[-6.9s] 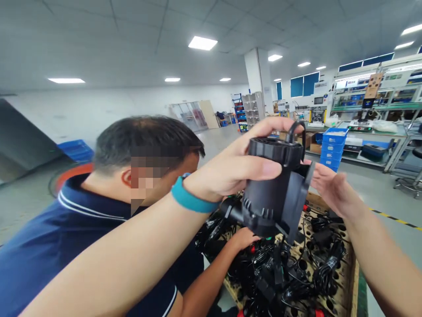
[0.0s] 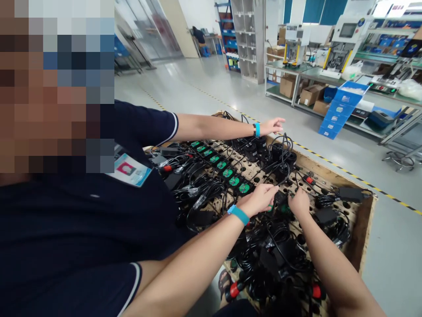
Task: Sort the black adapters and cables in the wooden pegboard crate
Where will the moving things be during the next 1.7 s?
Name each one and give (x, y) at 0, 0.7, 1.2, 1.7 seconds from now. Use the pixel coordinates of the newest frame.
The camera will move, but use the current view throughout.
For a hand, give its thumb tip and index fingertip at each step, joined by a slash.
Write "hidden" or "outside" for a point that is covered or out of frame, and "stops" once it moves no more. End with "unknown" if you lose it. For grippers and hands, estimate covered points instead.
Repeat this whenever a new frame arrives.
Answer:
black pump with green circuit board: (282, 205) (281, 209) (283, 209) (288, 212)
left hand: (279, 186)/(274, 197) (271, 176)/(270, 180) (266, 149)/(273, 156) unknown
right hand: (290, 197)/(297, 190) (287, 207)/(290, 200) (286, 195)/(288, 189) (292, 227)/(292, 220)

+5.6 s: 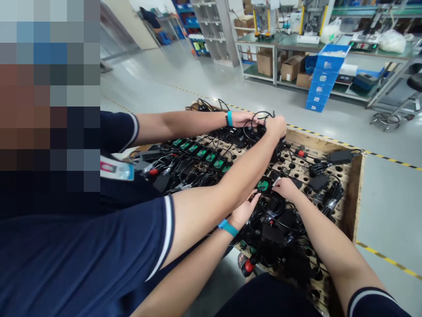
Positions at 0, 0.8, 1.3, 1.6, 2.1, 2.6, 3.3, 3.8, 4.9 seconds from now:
black pump with green circuit board: (275, 183) (276, 181) (279, 180) (281, 182) (280, 181) (290, 176) (274, 174) (282, 180) (280, 183)
right hand: (274, 188)/(274, 191) (275, 188)/(275, 188) (283, 185)/(277, 184) (292, 178)/(291, 173) (288, 178)/(288, 177) (298, 177)/(301, 178) (289, 190)/(287, 188) (282, 194)/(283, 196) (278, 191)/(282, 194)

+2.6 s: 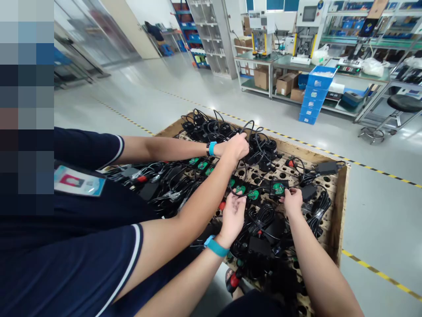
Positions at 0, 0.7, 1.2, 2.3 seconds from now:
black pump with green circuit board: (278, 188) (262, 185) (270, 191) (268, 194)
left hand: (245, 198)/(239, 192) (264, 180)/(263, 177) (273, 187)/(276, 183) (267, 206)/(270, 187)
right hand: (286, 188)/(290, 189) (276, 203)/(274, 200) (269, 207)/(271, 208) (266, 203)/(270, 207)

